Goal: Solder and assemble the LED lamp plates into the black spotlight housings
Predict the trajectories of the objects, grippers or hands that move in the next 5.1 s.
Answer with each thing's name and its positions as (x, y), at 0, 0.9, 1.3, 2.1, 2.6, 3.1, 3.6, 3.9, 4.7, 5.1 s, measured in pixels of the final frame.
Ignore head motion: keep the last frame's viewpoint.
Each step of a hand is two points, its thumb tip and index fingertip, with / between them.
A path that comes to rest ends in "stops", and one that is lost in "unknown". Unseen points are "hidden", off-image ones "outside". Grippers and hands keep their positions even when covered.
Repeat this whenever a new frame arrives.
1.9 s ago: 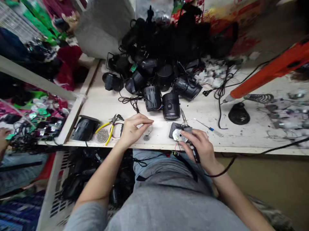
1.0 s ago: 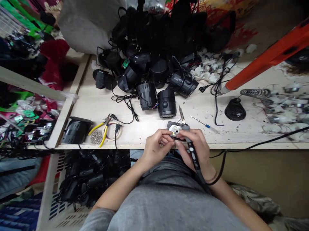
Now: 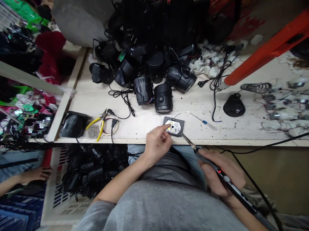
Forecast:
black soldering iron: (224, 178) (213, 172) (211, 171) (221, 178) (279, 154) (256, 145) (273, 151) (234, 176) (213, 171) (217, 173)
right hand: (205, 162)/(199, 152) (192, 154)/(187, 150) (190, 153)/(185, 150) (198, 157)/(193, 153) (255, 128)/(251, 125) (244, 128)/(242, 124) (252, 127)/(251, 121) (207, 156)/(204, 151) (191, 153)/(185, 148) (194, 154)/(189, 150)

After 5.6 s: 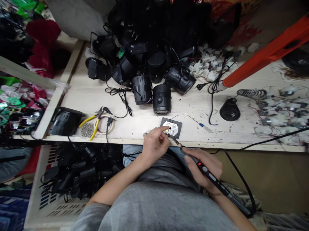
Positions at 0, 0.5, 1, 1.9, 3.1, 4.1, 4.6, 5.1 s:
black soldering iron: (208, 173) (218, 178) (227, 184) (214, 178) (210, 174) outside (291, 119) (274, 111)
left hand: (164, 137)/(170, 128) (165, 137)/(170, 128) (166, 134)/(168, 134) (165, 135)/(171, 130) (166, 135)/(171, 131) (166, 135)/(171, 131) (140, 129)/(141, 127) (173, 139)/(174, 128)
right hand: (187, 155)/(182, 151) (195, 158)/(190, 155) (201, 161)/(196, 158) (192, 158)/(188, 154) (188, 155)/(184, 151) (282, 132)/(286, 124) (258, 102)/(269, 98) (212, 128)/(216, 125)

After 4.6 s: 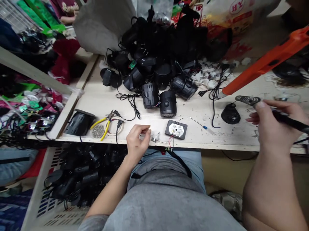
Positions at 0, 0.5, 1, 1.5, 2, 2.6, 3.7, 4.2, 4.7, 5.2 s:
black soldering iron: (282, 118) (267, 111) stops
small motor with white gearbox: (155, 136) hidden hidden hidden hidden (167, 133) (173, 131) (189, 129) (190, 136) (186, 137)
left hand: (149, 129)/(150, 127) (179, 140)/(179, 129) (169, 129)/(169, 127) (156, 144)/(161, 139) (163, 147)/(165, 141) (172, 138)/(168, 130) (174, 136)/(170, 128) (175, 133)/(175, 131) (178, 135)/(177, 131) (178, 136)/(177, 127)
right hand: (254, 105)/(263, 102) (215, 129)/(219, 126) (174, 132)/(171, 126) (183, 136)/(173, 131) (173, 130)/(173, 128) (174, 128)/(172, 130) (179, 127)/(177, 126) (192, 125)/(189, 123) (194, 135)/(192, 132) (181, 139)/(185, 133)

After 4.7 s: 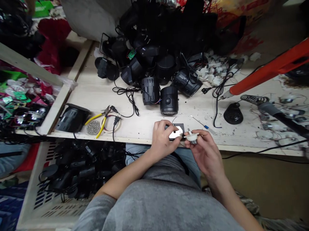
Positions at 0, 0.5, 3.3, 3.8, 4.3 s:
small motor with white gearbox: (192, 137) (187, 137) (174, 132) stops
orange electric screwdriver: (269, 69) (269, 69) hidden (233, 110) hidden
left hand: (179, 134)/(178, 130) (179, 135)/(178, 126) (87, 125)/(91, 124) (90, 121)/(89, 124) (170, 145)/(161, 144)
right hand: (196, 136)/(194, 133) (182, 140)/(186, 133) unknown

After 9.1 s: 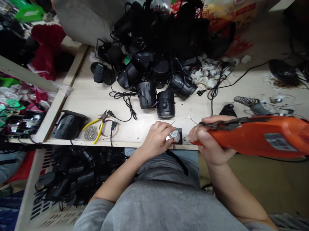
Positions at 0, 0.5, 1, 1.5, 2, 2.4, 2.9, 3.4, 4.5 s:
white LED lamp plate: (174, 136) (165, 132) (152, 145) (155, 155) (160, 160) (159, 157) (160, 157) (162, 148) (171, 138)
small motor with white gearbox: (176, 135) (162, 128) hidden hidden hidden hidden hidden hidden hidden
orange electric screwdriver: (253, 136) (240, 134) (229, 132) (232, 135) (238, 143) (235, 112) (262, 86) stops
left hand: (174, 137)/(177, 130) (166, 131)/(163, 123) (151, 142)/(150, 137) (153, 148)/(156, 147) (159, 156)/(160, 152) (157, 155)/(159, 150) (159, 153)/(161, 150) (159, 145)/(160, 143) (160, 163)/(158, 152)

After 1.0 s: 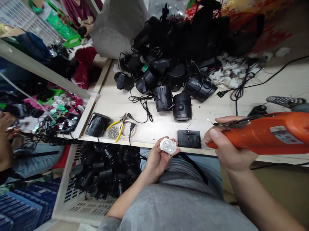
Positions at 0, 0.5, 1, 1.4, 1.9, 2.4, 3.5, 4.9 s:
white LED lamp plate: (168, 146) (171, 156) (176, 162) (175, 159) (176, 158) (179, 149) (188, 139) (195, 124)
orange electric screwdriver: (258, 133) (262, 136) (269, 145) (266, 112) (304, 82) stops
left hand: (167, 143)/(166, 138) (169, 150)/(172, 148) (174, 158)/(175, 154) (173, 156)/(175, 152) (175, 155)/(176, 152) (176, 145)/(176, 144) (176, 164)/(174, 154) unknown
right hand: (208, 128)/(216, 122) (208, 128)/(216, 124) (223, 130)/(237, 122) (229, 107)/(247, 105) (200, 152)/(207, 141) (183, 154)/(183, 147) (191, 146)/(193, 138) (196, 133)/(201, 123)

